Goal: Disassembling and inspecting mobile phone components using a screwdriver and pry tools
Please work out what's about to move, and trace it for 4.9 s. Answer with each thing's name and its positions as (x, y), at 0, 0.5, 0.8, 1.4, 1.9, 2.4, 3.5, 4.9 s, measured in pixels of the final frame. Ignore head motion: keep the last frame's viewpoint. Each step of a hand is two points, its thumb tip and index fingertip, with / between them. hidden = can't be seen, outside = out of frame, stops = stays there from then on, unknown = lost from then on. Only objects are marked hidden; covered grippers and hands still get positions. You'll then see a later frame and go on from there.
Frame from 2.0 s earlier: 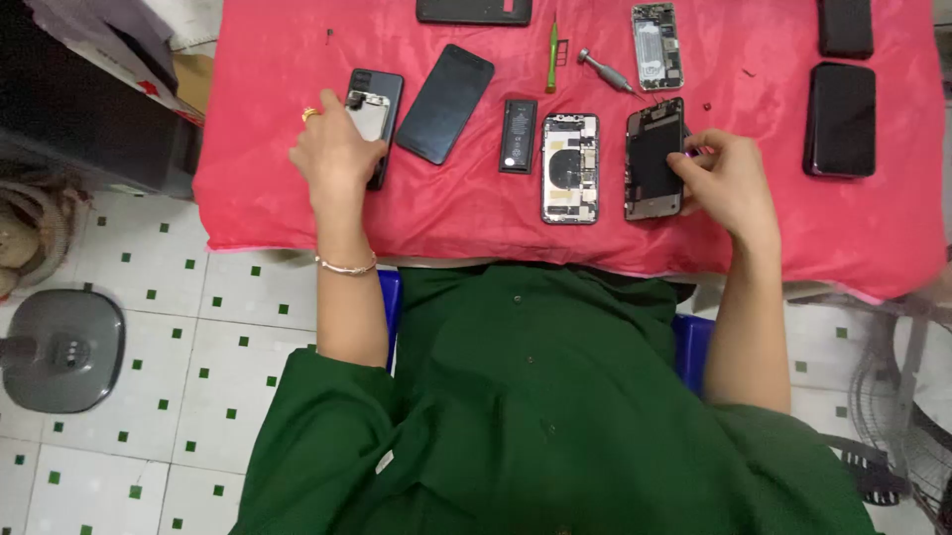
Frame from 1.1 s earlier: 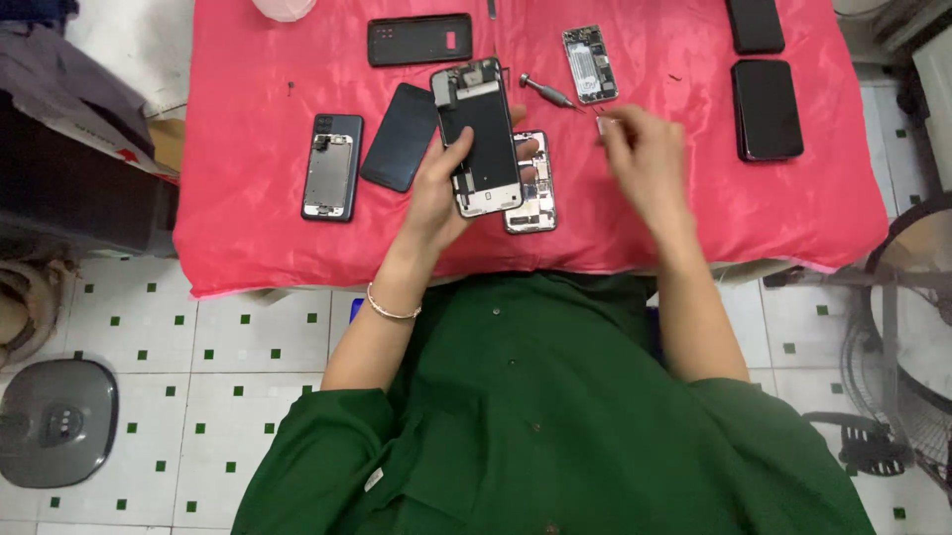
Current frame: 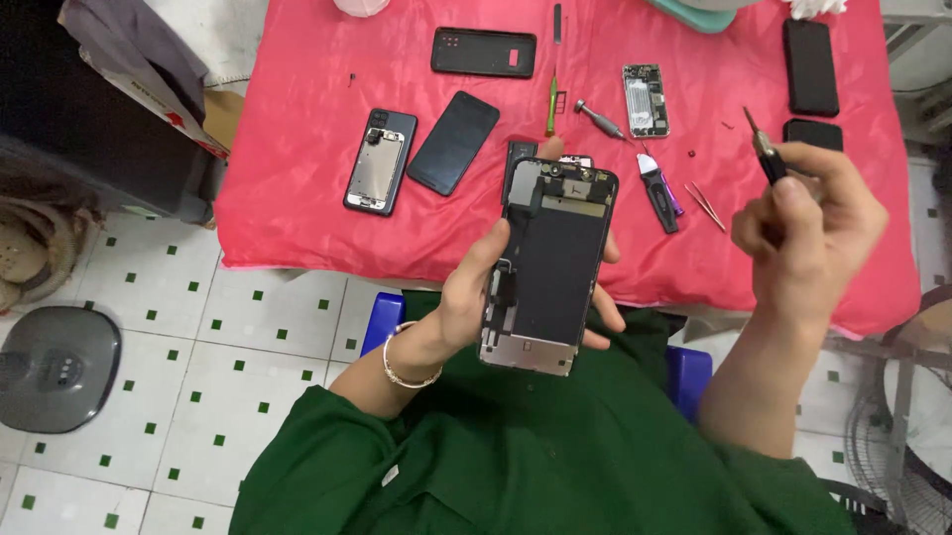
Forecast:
detached phone screen assembly: (546, 267) (550, 288) (557, 287) (569, 274) (571, 249) (567, 256) (571, 254) (570, 263)
black-handled screwdriver with silver collar: (773, 165) (751, 244) (738, 267) (708, 276) (719, 249) (714, 240) (675, 262) (626, 267)
left hand: (502, 221)/(558, 150) (511, 231)/(615, 245) (518, 236)/(619, 236) (531, 231)/(591, 170) (531, 224)/(569, 148) (537, 215)/(581, 170) (566, 226)/(601, 185) (545, 230)/(581, 211)
right hand: (784, 179)/(772, 163) (754, 250)/(749, 218) (725, 261)/(727, 235) (684, 261)/(697, 247) (726, 247)/(726, 223) (715, 241)/(720, 214) (654, 255)/(668, 237) (613, 272)/(614, 247)

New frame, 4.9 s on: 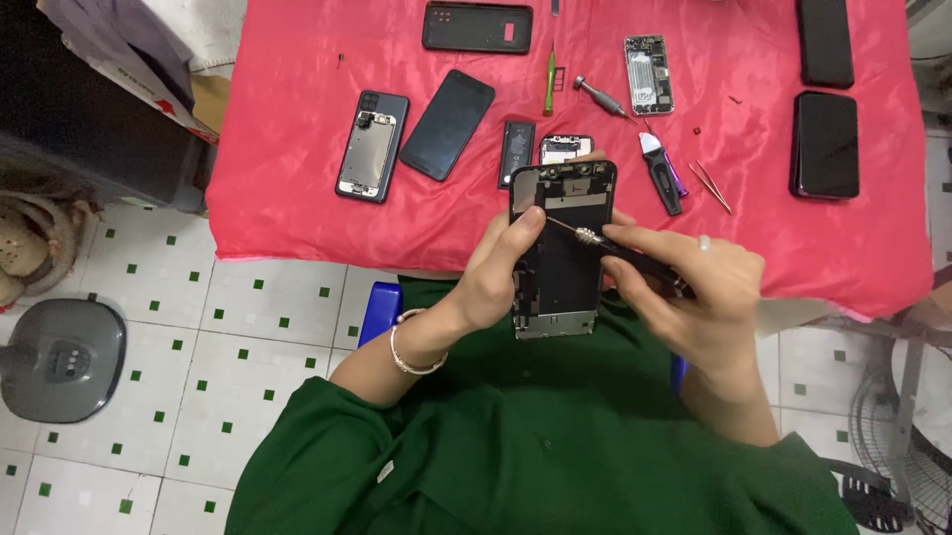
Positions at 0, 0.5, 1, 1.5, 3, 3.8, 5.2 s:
detached phone screen assembly: (562, 250) (561, 243) (562, 249) (565, 249) (579, 237) (583, 245) (581, 247)
black-handled screwdriver with silver collar: (622, 254) (692, 234) (687, 248) (689, 247) (693, 257) (691, 253) (692, 261)
left hand: (535, 216)/(574, 194) (558, 210)/(609, 200) (561, 217)/(613, 211) (566, 221)/(619, 218) (584, 244)/(604, 184) (589, 223)/(632, 215) (584, 224)/(625, 244)
right hand: (608, 259)/(608, 233) (674, 223)/(684, 207) (669, 239)/(676, 217) (672, 239)/(676, 219) (677, 252)/(680, 225) (679, 243)/(679, 233) (668, 249)/(671, 233)

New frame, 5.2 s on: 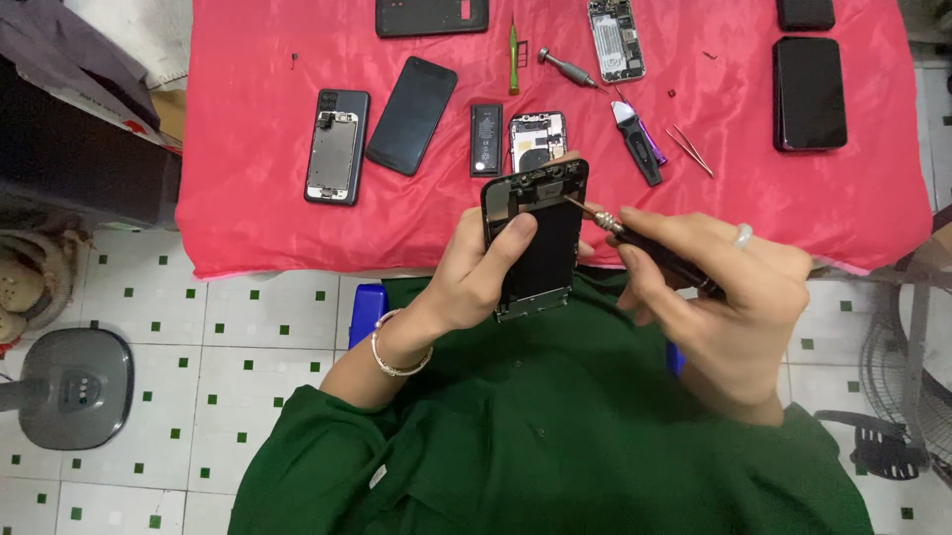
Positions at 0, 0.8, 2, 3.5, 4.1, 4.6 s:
detached phone screen assembly: (534, 241) (538, 269) (537, 260) (533, 233) (534, 229) (541, 215)
black-handled screwdriver with silver collar: (646, 247) (608, 262) (601, 270) (611, 248) stops
left hand: (531, 217)/(582, 231) (535, 249)/(591, 255) (535, 252)/(577, 200) (496, 237)/(560, 151) (495, 244)/(562, 152) (503, 249)/(560, 151)
right hand: (621, 235)/(622, 218) (598, 256)/(602, 232) (586, 265)/(596, 245) (592, 239)/(600, 221) (591, 251)/(601, 227) (599, 247)/(604, 230)

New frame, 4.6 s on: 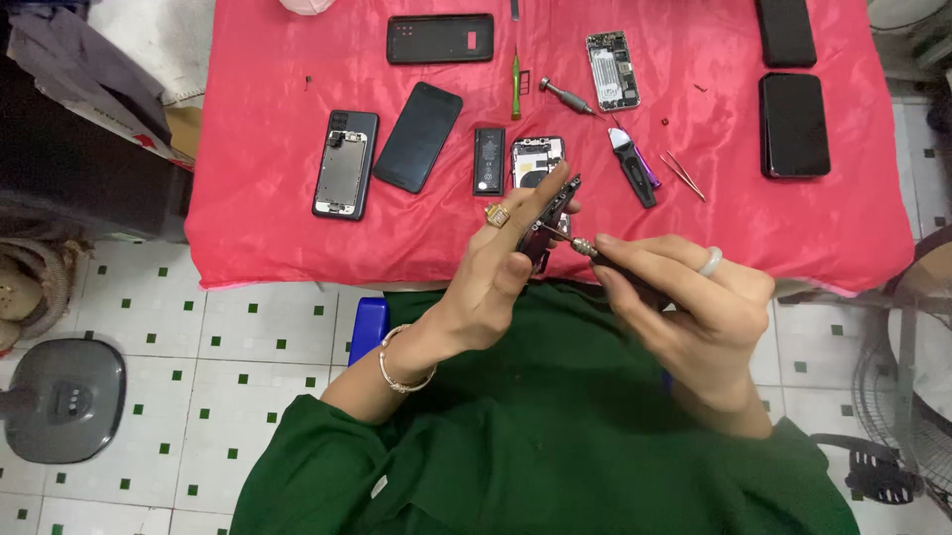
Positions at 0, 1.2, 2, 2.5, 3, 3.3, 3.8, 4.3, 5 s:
detached phone screen assembly: (549, 227) (543, 224) (544, 228) (544, 222) (550, 212) (553, 205) (552, 200) stops
black-handled screwdriver with silver collar: (610, 265) (620, 260) (622, 261) (620, 255) (620, 256) (620, 250) (619, 244) (615, 248) (617, 240)
left hand: (515, 256)/(566, 170) (530, 260)/(562, 172) (533, 268)/(565, 180) (530, 261)/(563, 170) (534, 262)/(565, 164) (537, 253)/(568, 158) (517, 242)/(559, 155) (521, 247)/(555, 161) (522, 238)/(558, 155)
right hand: (602, 259)/(607, 243) (600, 253)/(598, 237) (594, 250)/(596, 238) (591, 247)/(593, 235) (599, 252)/(600, 232) (600, 248)/(598, 226) (614, 246)/(607, 221) (598, 233)/(595, 225) (599, 230)/(596, 218)

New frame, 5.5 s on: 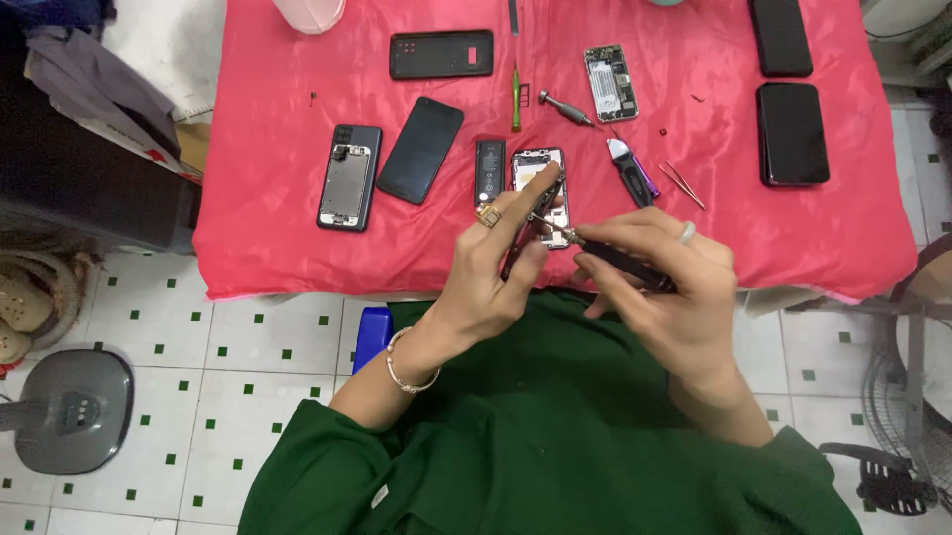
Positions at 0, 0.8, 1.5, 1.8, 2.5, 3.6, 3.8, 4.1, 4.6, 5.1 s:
detached phone screen assembly: (534, 223) (525, 227) (514, 177) (511, 173) (506, 169) (507, 185) (508, 202) (515, 205) (524, 220) (524, 218)
black-handled screwdriver with silver collar: (604, 254) (587, 271) (575, 208) (570, 199) (566, 187) (562, 182) (561, 180) (563, 183) (567, 198) (575, 215)
left hand: (544, 240)/(551, 172) (522, 232)/(537, 193) (516, 187)/(523, 154) (513, 181)/(519, 152) (514, 175)/(515, 148) (509, 169)/(509, 180) (507, 165)/(519, 171) (510, 165)/(513, 197) (509, 176)/(509, 221) (518, 191)/(519, 220)
right hand: (579, 258)/(584, 231) (566, 268)/(574, 253) (569, 200)/(557, 184) (563, 193)/(552, 176) (543, 190)/(543, 164) (546, 175)/(541, 172) (545, 173)/(542, 171) (545, 176)/(542, 173) (557, 192)/(553, 177) (562, 208)/(558, 193)

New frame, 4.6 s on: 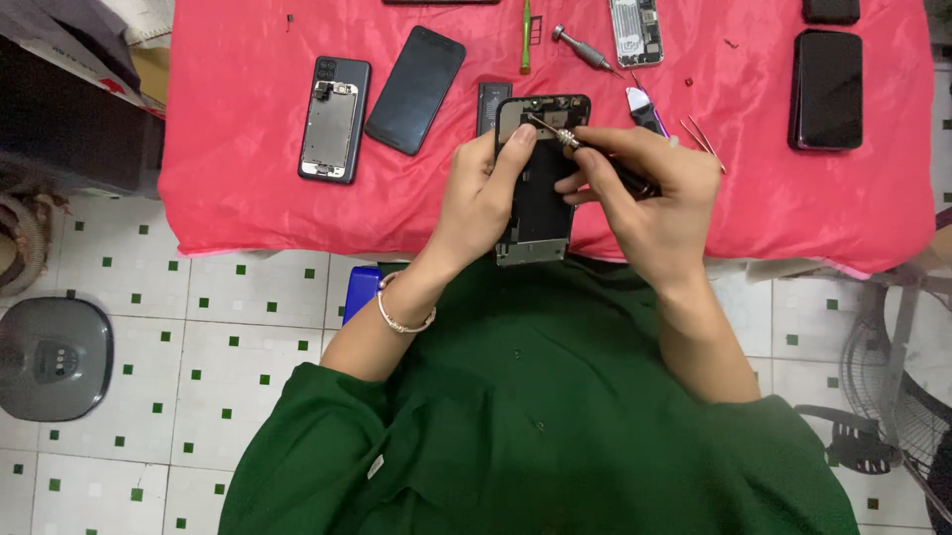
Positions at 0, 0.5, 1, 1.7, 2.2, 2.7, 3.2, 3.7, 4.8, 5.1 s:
detached phone screen assembly: (540, 180) (543, 178) (543, 159) (541, 152) (545, 150) (545, 150) (540, 147) (538, 149) (545, 151) (545, 159)
black-handled screwdriver with silver collar: (593, 156) (605, 178) (607, 190) (603, 200) (602, 202) (608, 202) (601, 192) (605, 195) (609, 204) (609, 214)
left hand: (527, 126)/(522, 181) (538, 146)/(535, 180) (535, 160)/(543, 132) (538, 166)/(551, 128) (542, 167)/(550, 123) (543, 166)/(551, 126) (540, 165)/(544, 121) (541, 162)/(549, 118) (546, 167)/(561, 131) (547, 174)/(564, 134)
right hand: (582, 149)/(578, 130) (590, 169)/(587, 150) (591, 188)/(599, 162) (585, 188)/(587, 179) (595, 187)/(585, 192) (591, 188)/(600, 183) (600, 190)/(600, 182) (581, 197)/(612, 182) (597, 194)/(600, 184) (590, 204)/(594, 193)

